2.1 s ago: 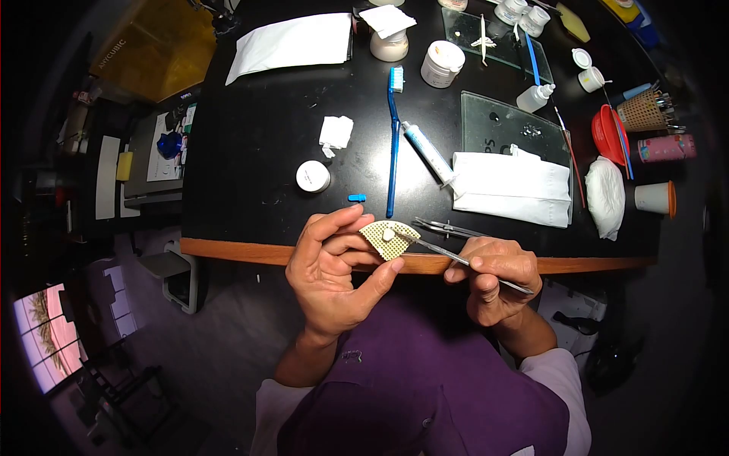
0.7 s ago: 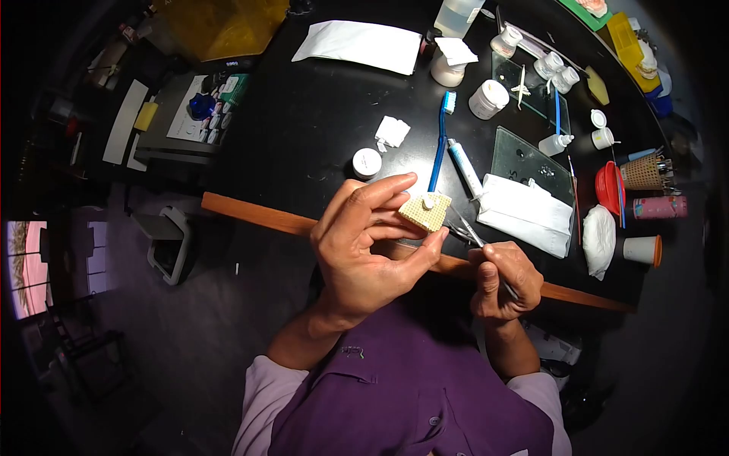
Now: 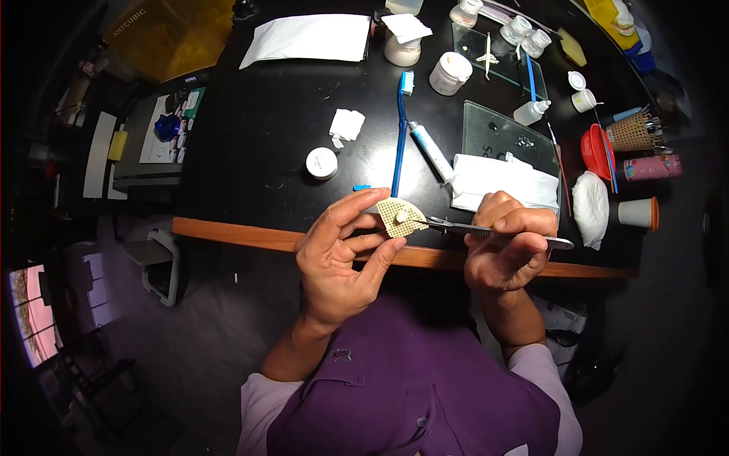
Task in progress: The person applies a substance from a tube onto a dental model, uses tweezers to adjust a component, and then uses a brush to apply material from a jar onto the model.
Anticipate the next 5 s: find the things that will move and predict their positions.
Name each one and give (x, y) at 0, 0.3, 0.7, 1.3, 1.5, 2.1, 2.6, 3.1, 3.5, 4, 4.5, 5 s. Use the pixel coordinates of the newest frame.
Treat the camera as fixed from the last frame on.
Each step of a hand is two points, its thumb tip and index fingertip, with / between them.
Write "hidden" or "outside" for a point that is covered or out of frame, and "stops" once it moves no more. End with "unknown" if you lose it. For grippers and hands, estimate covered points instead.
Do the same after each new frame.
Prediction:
fan-shaped honeycomb tray with dental crown: (400, 218) (404, 216) (405, 215) (405, 216) (398, 216) (347, 174) (333, 162) (321, 151) (411, 85) (467, 60) (380, 25) (449, 93)
metal scalpel: (492, 231) (492, 230) (491, 230) (490, 231) (505, 224) (396, 218) (385, 215) (394, 217) stops
red-handled fine brush: (560, 166) (560, 166) (560, 166) (560, 166) (560, 166) (560, 166) (560, 166) (560, 166) (560, 166) (583, 145) (563, 128) (544, 146)
small blue cap: (361, 187) (361, 187) (361, 187) (361, 187) (360, 190) (357, 199) (335, 232) stops
left hand: (395, 239)/(374, 188) (396, 238)/(378, 184) (397, 237)/(380, 183) (398, 237)/(380, 182) (393, 240)/(365, 179) (343, 202)/(306, 133) (329, 187)/(291, 130) (325, 179)/(285, 110) (409, 117)/(392, 42) (464, 86)/(444, 20) (385, 52)/outside (449, 126)/(442, 52)
right hand: (533, 253)/(503, 219) (529, 252)/(500, 219) (522, 249)/(496, 216) (527, 255)/(497, 219) (530, 249)/(505, 213) (412, 234)/(402, 207) (409, 229)/(404, 212) (504, 202)/(505, 187) (576, 172)/(577, 169) (583, 163)/(585, 161) (543, 127)/(545, 105) (531, 137)/(525, 118)

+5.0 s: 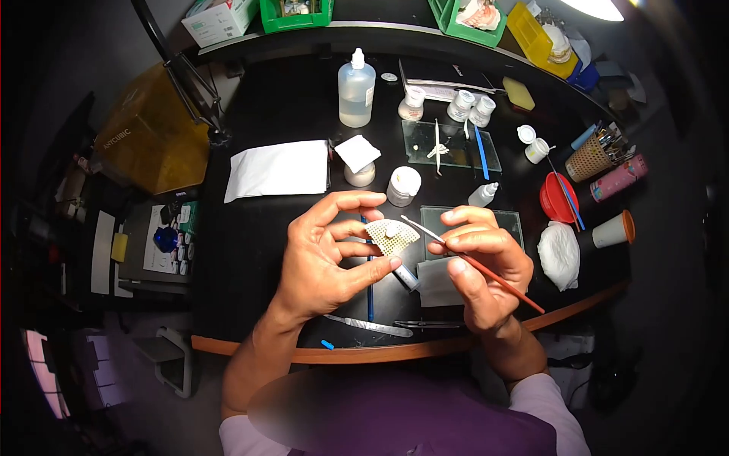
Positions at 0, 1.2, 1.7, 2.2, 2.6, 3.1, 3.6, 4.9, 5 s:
fan-shaped honeycomb tray with dental crown: (392, 236) (408, 261) (408, 262) (407, 261) (403, 258) stops
red-handled fine brush: (474, 263) (490, 287) (492, 290) (491, 291) (478, 299) (467, 302) (467, 302) (464, 309) (465, 310)
left hand: (396, 264)/(382, 197) (399, 287)/(405, 214) (398, 286)/(404, 215) (399, 286)/(406, 214) (410, 283)/(407, 218) stops
right hand: (460, 262)/(452, 249) (455, 279)/(459, 272) (457, 281)/(462, 275) (458, 283)/(461, 277) (444, 282)/(447, 272) (436, 283)/(438, 278) (437, 283)/(440, 276) (435, 288)/(441, 285) (436, 289)/(442, 286)

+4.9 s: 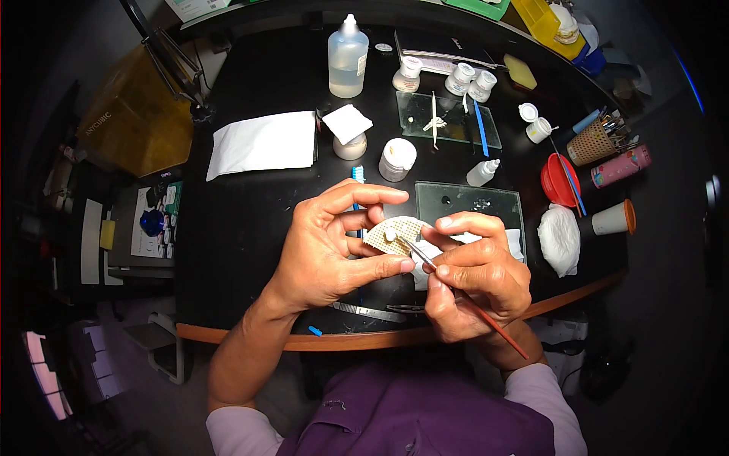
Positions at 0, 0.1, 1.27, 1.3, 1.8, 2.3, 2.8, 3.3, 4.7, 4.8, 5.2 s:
fan-shaped honeycomb tray with dental crown: (394, 236) (394, 236) (393, 237) (393, 237) (393, 237) (392, 234) (394, 230) (398, 227) (398, 231) (398, 231) (400, 252)
red-handled fine brush: (465, 298) (466, 299) (466, 301) (468, 302) (469, 293) (474, 294) (471, 285) (472, 285) (476, 292) (478, 291) (495, 271)
left hand: (408, 270)/(405, 198) (408, 270)/(405, 199) (406, 271)/(403, 201) (406, 271)/(403, 201) (407, 269)/(405, 216) (408, 265)/(403, 215) (406, 261)/(401, 211) (401, 255)/(401, 202) (402, 257)/(401, 206) (402, 257)/(402, 207) (390, 275)/(413, 236)
right hand: (432, 273)/(440, 271) (433, 274)/(441, 273) (434, 279)/(438, 276) (434, 279)/(438, 276) (434, 269)/(440, 265) (440, 272)/(444, 267) (435, 263)/(441, 256) (438, 261)/(443, 255) (445, 267)/(446, 264) (447, 266)/(448, 264) (459, 264)/(461, 260)

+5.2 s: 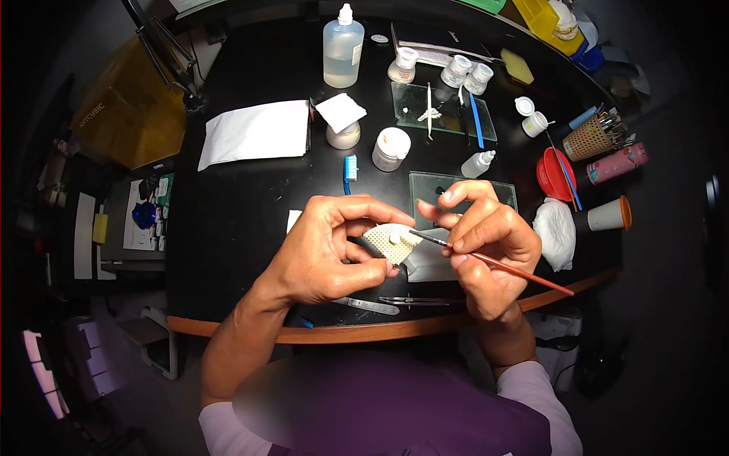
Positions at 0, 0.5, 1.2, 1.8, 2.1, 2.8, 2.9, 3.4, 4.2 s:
fan-shaped honeycomb tray with dental crown: (393, 242) (394, 272) (394, 273) (397, 266) (396, 242) (395, 240) (395, 240) (393, 237) (382, 229)
red-handled fine brush: (491, 261) (491, 266) (490, 265) (496, 270) (478, 284) (478, 290) (478, 289) (474, 285) (446, 287)
left hand: (382, 265)/(407, 225) (366, 286)/(413, 264) (364, 286)/(414, 267) (379, 283)/(413, 252) (395, 270)/(404, 223) (395, 269)/(402, 220) (395, 269)/(403, 220) (398, 264)/(390, 220) (391, 242)/(371, 224)
right hand: (454, 254)/(456, 249) (458, 265)/(457, 266) (458, 267)/(458, 267) (462, 266)/(463, 267) (445, 272)/(448, 266) (447, 279)/(448, 272) (449, 277)/(449, 274) (441, 269)/(442, 263) (419, 267)/(416, 261)

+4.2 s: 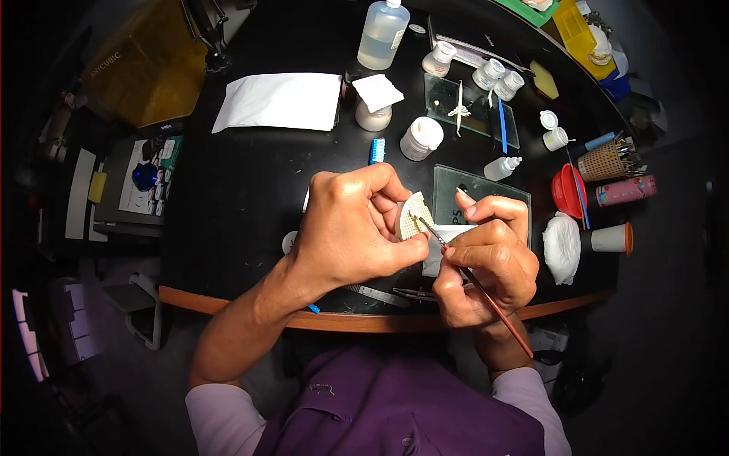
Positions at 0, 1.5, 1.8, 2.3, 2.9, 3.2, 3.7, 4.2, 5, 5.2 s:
left hand: (421, 232)/(403, 210) (423, 225)/(405, 205) (427, 228)/(407, 198) (423, 224)/(403, 206) (426, 231)/(405, 200) (423, 224)/(397, 198) (420, 218)/(390, 194) (420, 219)/(393, 194) (420, 223)/(396, 196) (419, 229)/(412, 191)
right hand: (447, 261)/(451, 254) (455, 260)/(463, 255) (451, 258)/(456, 250) (453, 260)/(459, 252) (453, 261)/(459, 250) (451, 258)/(459, 252) (442, 260)/(447, 258) (442, 260)/(449, 253) (448, 262)/(453, 253) (459, 262)/(467, 254)

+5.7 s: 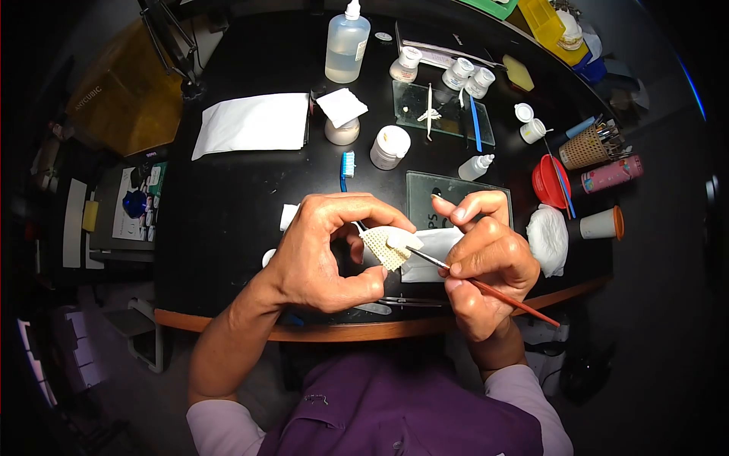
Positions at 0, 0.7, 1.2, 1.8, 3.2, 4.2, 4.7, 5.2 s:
fan-shaped honeycomb tray with dental crown: (390, 245) (387, 248) (386, 250) (389, 243) (388, 224) (398, 217) (387, 216) (387, 217)
red-handled fine brush: (483, 286) (479, 292) (480, 292) (480, 294) (460, 245) (472, 240) (467, 282) (469, 284)
left hand: (367, 275)/(399, 234) (366, 281)/(402, 241) (352, 282)/(396, 244) (375, 273)/(400, 227) (399, 249)/(389, 191) (399, 252)/(393, 185) (397, 256)/(380, 192) (397, 258)/(381, 192)
right hand: (448, 278)/(452, 272) (446, 286)/(449, 277) (444, 283)/(448, 276) (446, 282)/(453, 277) (420, 231)/(433, 211) (449, 228)/(449, 209) (444, 267)/(442, 252) (443, 270)/(440, 255)

